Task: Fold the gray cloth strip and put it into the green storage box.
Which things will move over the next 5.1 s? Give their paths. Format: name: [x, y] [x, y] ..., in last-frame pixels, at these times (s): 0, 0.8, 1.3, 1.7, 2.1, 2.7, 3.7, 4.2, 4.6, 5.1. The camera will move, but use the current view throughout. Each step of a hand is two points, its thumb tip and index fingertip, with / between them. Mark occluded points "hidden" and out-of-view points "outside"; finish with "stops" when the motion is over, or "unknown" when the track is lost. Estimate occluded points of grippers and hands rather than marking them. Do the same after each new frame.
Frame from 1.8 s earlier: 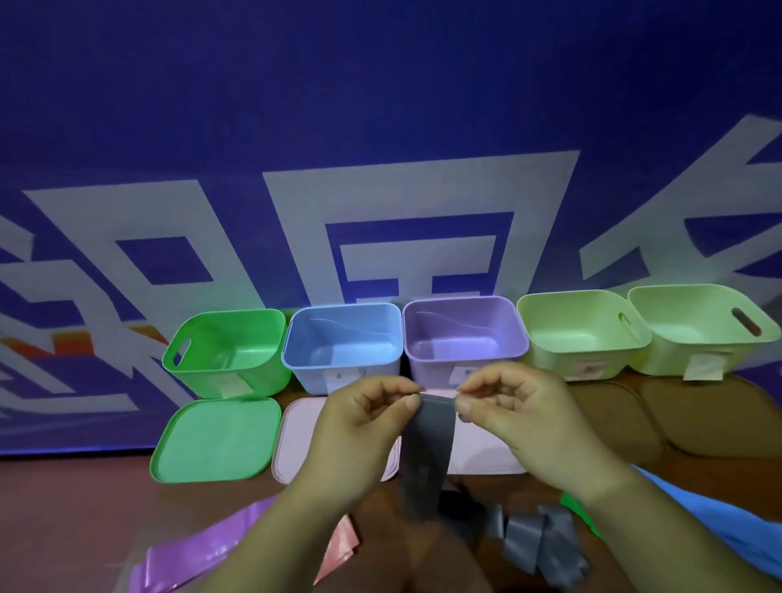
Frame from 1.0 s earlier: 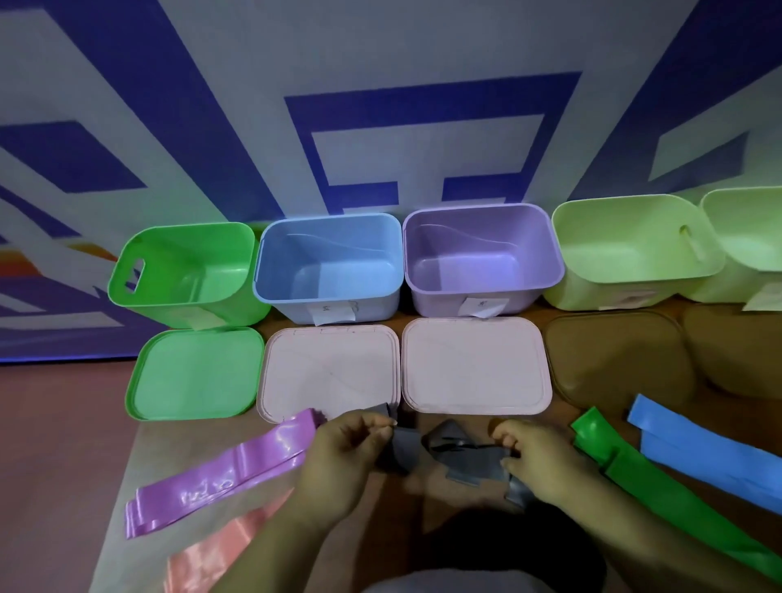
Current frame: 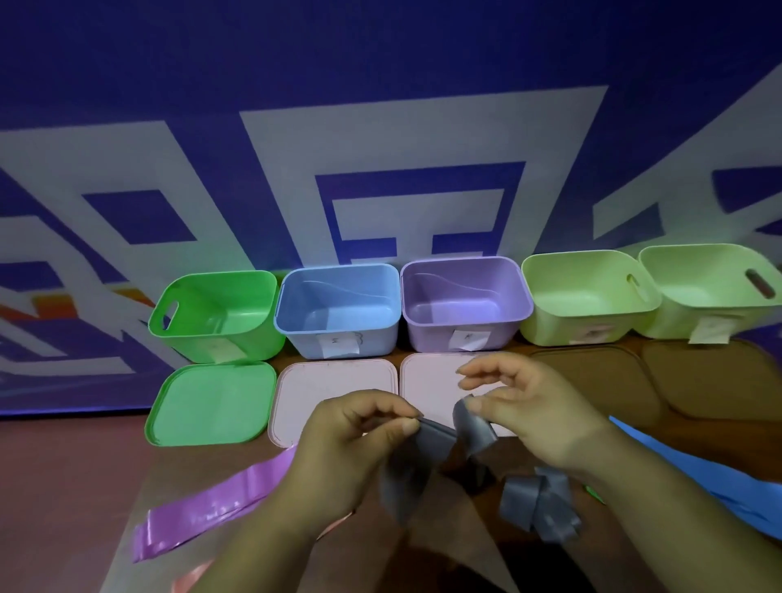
gray cloth strip bundle: [413, 465] [440, 455] [425, 426] [427, 435] [431, 421] [431, 420] [457, 443] [468, 455] [447, 469] [448, 503]
gray cloth strip: [473, 434] [482, 421] [459, 383] [467, 403] hidden hidden hidden hidden hidden hidden
gray cloth strip: [539, 504] [539, 504] [539, 504] [539, 504] [539, 504] [539, 504] [539, 504] [539, 504] [536, 492] [533, 487]
left hand: [411, 426]/[417, 418] [431, 406]/[436, 397] [416, 392]/[420, 389] [422, 387]/[423, 370] [421, 384]/[421, 360] [421, 378]/[418, 366] [448, 418]/[457, 413] [456, 449]/[473, 448] [433, 484]/[442, 481] [433, 525]/[441, 518]
right hand: [466, 406]/[461, 378] [465, 393]/[464, 354] [472, 387]/[481, 357] [468, 361]/[474, 350] [476, 371]/[467, 359] [460, 381]/[464, 366] [518, 419]/[516, 406] [549, 492]/[538, 473] [522, 532]/[513, 519] [534, 534]/[540, 533]

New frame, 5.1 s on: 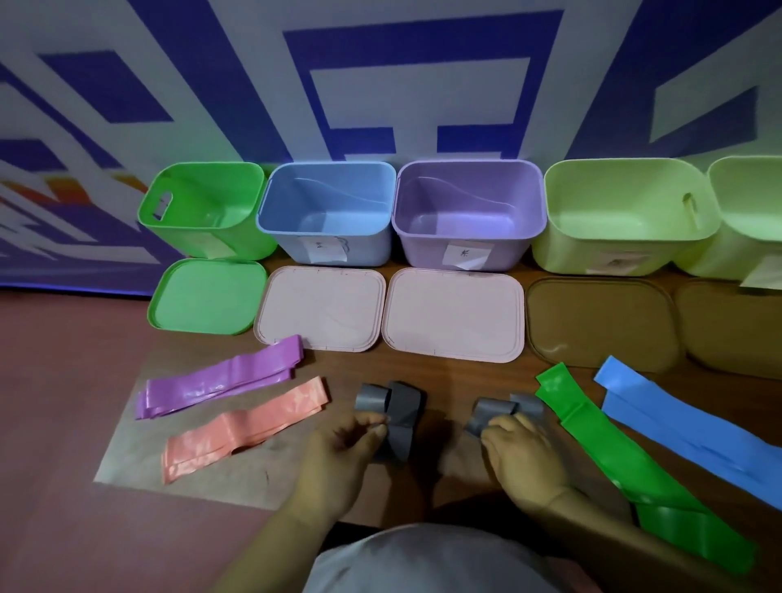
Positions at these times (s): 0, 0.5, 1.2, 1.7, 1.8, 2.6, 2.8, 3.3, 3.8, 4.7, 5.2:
gray cloth strip bundle: [396, 416] [403, 425] [178, 424] [145, 398] [149, 394] [139, 318] [92, 258] [85, 264] [138, 217] [201, 164] [289, 198]
gray cloth strip: [503, 413] [456, 383] [221, 349] hidden hidden hidden hidden hidden hidden hidden hidden
left hand: [377, 433]/[386, 428] [392, 413]/[392, 409] [197, 372]/[195, 341] [154, 345]/[149, 323] [155, 338]/[148, 313] [195, 292]/[216, 149] [196, 246]/[202, 36] [223, 227]/outside unknown
right hand: [493, 455]/[497, 456] [467, 376]/[459, 382] [254, 356]/[224, 336] [188, 339]/[166, 306] [199, 329]/[177, 301] [123, 189]/[8, 98] [44, 68]/outside [124, 14]/outside [170, 7]/outside unknown

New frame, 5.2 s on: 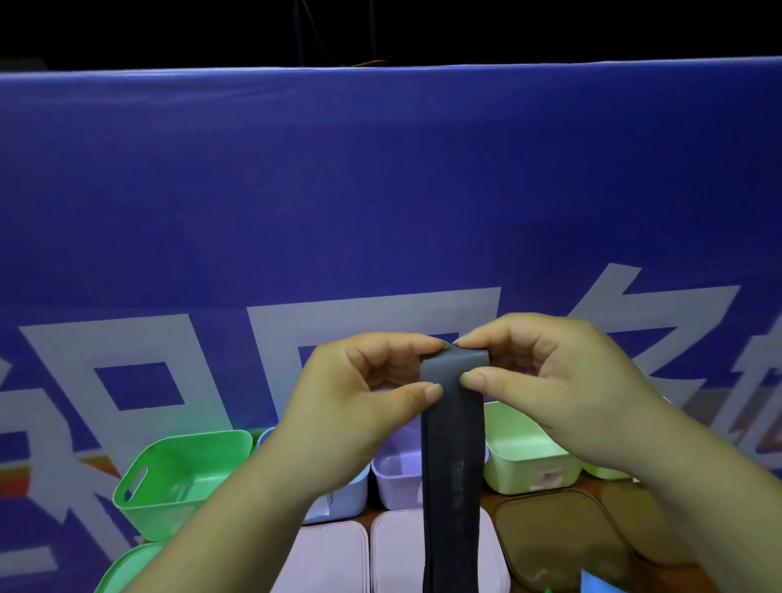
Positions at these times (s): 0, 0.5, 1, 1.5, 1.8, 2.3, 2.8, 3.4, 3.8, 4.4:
gray cloth strip bundle: [452, 465] [445, 452] [437, 449] [439, 454] [442, 447] [449, 451] [445, 445] [440, 446] [439, 449] [433, 448]
left hand: [436, 393]/[444, 347] [437, 382]/[440, 341] [426, 378]/[431, 342] [418, 371]/[428, 341] [421, 370]/[432, 342] [442, 386]/[441, 341] [438, 385]/[440, 346] [427, 372]/[429, 336] [425, 370]/[431, 341] [435, 398]/[435, 348]
right hand: [470, 378]/[455, 347] [466, 370]/[456, 348] [457, 368]/[446, 346] [453, 390]/[449, 349] [454, 392]/[446, 347] [462, 380]/[457, 347] [463, 370]/[456, 353] [454, 390]/[449, 349] [448, 391]/[444, 346] [469, 381]/[457, 350]

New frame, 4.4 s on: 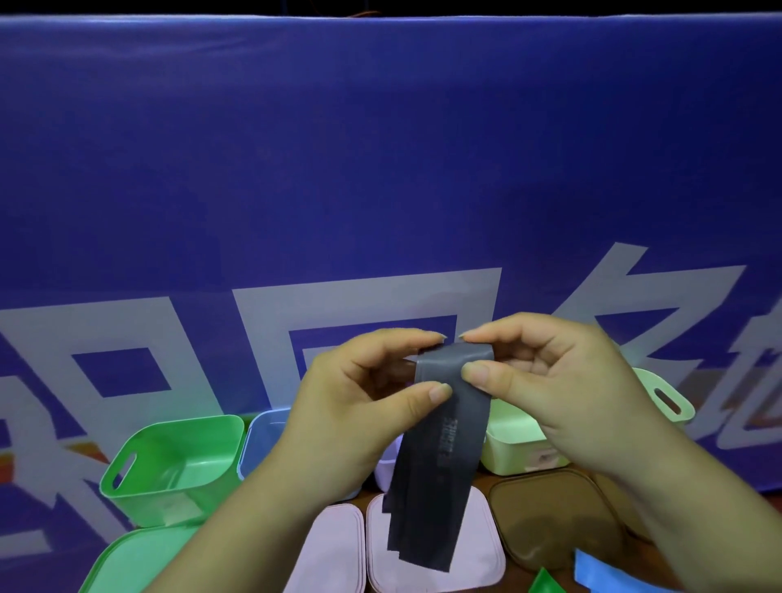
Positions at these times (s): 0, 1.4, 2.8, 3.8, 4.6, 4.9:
left hand: [439, 395]/[438, 339] [429, 377]/[433, 328] [419, 380]/[422, 330] [430, 399]/[429, 342] [424, 388]/[427, 336] [435, 415]/[424, 330]
right hand: [479, 378]/[464, 342] [465, 386]/[459, 349] [447, 407]/[444, 354] [475, 377]/[450, 348] [454, 411]/[448, 357] [462, 400]/[456, 353]

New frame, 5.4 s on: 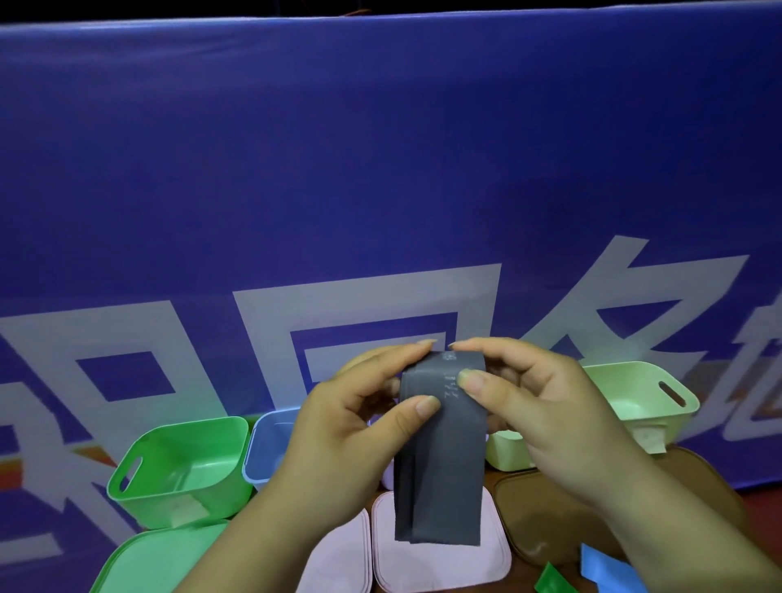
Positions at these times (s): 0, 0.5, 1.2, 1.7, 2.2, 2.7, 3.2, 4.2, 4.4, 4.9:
gray cloth strip bundle: [441, 445] [436, 429] [444, 435] [440, 435] [432, 423] [430, 423] [421, 420] [408, 435] [409, 436] [396, 460]
left hand: [433, 404]/[431, 346] [416, 386]/[415, 332] [435, 415]/[428, 338] [428, 425]/[425, 349] [415, 403]/[412, 339] [423, 422]/[406, 331] [409, 427]/[415, 374] [400, 417]/[399, 358] [398, 446]/[408, 387] [392, 434]/[399, 417]
right hand: [477, 383]/[451, 349] [454, 409]/[446, 346] [456, 391]/[456, 354] [462, 383]/[449, 354] [441, 425]/[443, 357] [452, 411]/[442, 361] [443, 390]/[428, 365] [435, 421]/[430, 376] [440, 414]/[431, 380] [428, 424]/[415, 400]

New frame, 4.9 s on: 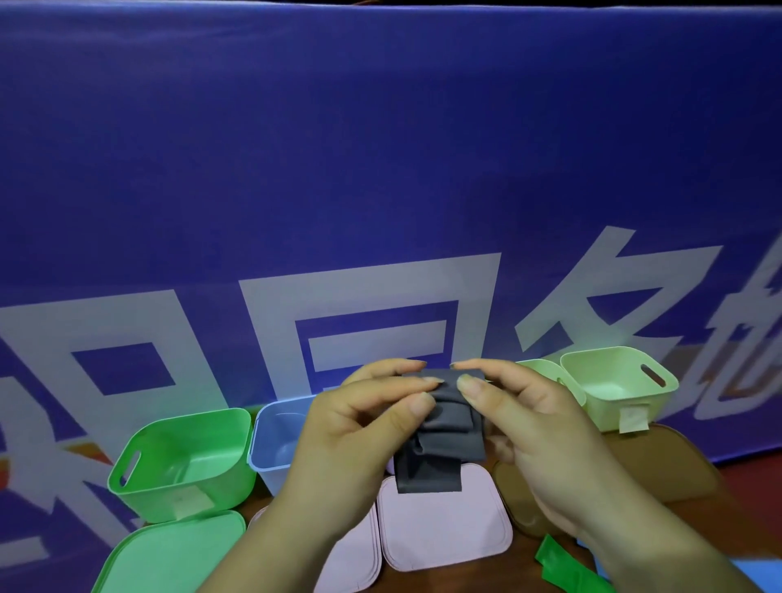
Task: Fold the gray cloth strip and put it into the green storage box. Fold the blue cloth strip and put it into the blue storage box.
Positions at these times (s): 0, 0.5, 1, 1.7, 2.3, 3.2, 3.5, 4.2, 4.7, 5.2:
gray cloth strip bundle: [440, 425] [398, 449] [341, 473] [327, 477] [479, 431] [616, 356] [609, 374] [610, 385] [602, 386] [602, 386]
left hand: [437, 401]/[442, 386] [386, 420]/[397, 389] [334, 431]/[349, 412] [317, 473]/[325, 418] [472, 439]/[477, 402] [623, 360]/[622, 356] [616, 375]/[611, 376] [614, 396]/[608, 374] [614, 495]/[594, 456] [602, 561]/[574, 521]
right hand: [469, 392]/[450, 372] [416, 466]/[413, 398] [351, 496]/[351, 441] [344, 487]/[344, 442] [497, 437]/[492, 406] [651, 385]/[649, 367] [639, 381]/[644, 363] [651, 393]/[655, 372] [671, 505]/[657, 477] [651, 581]/[632, 552]

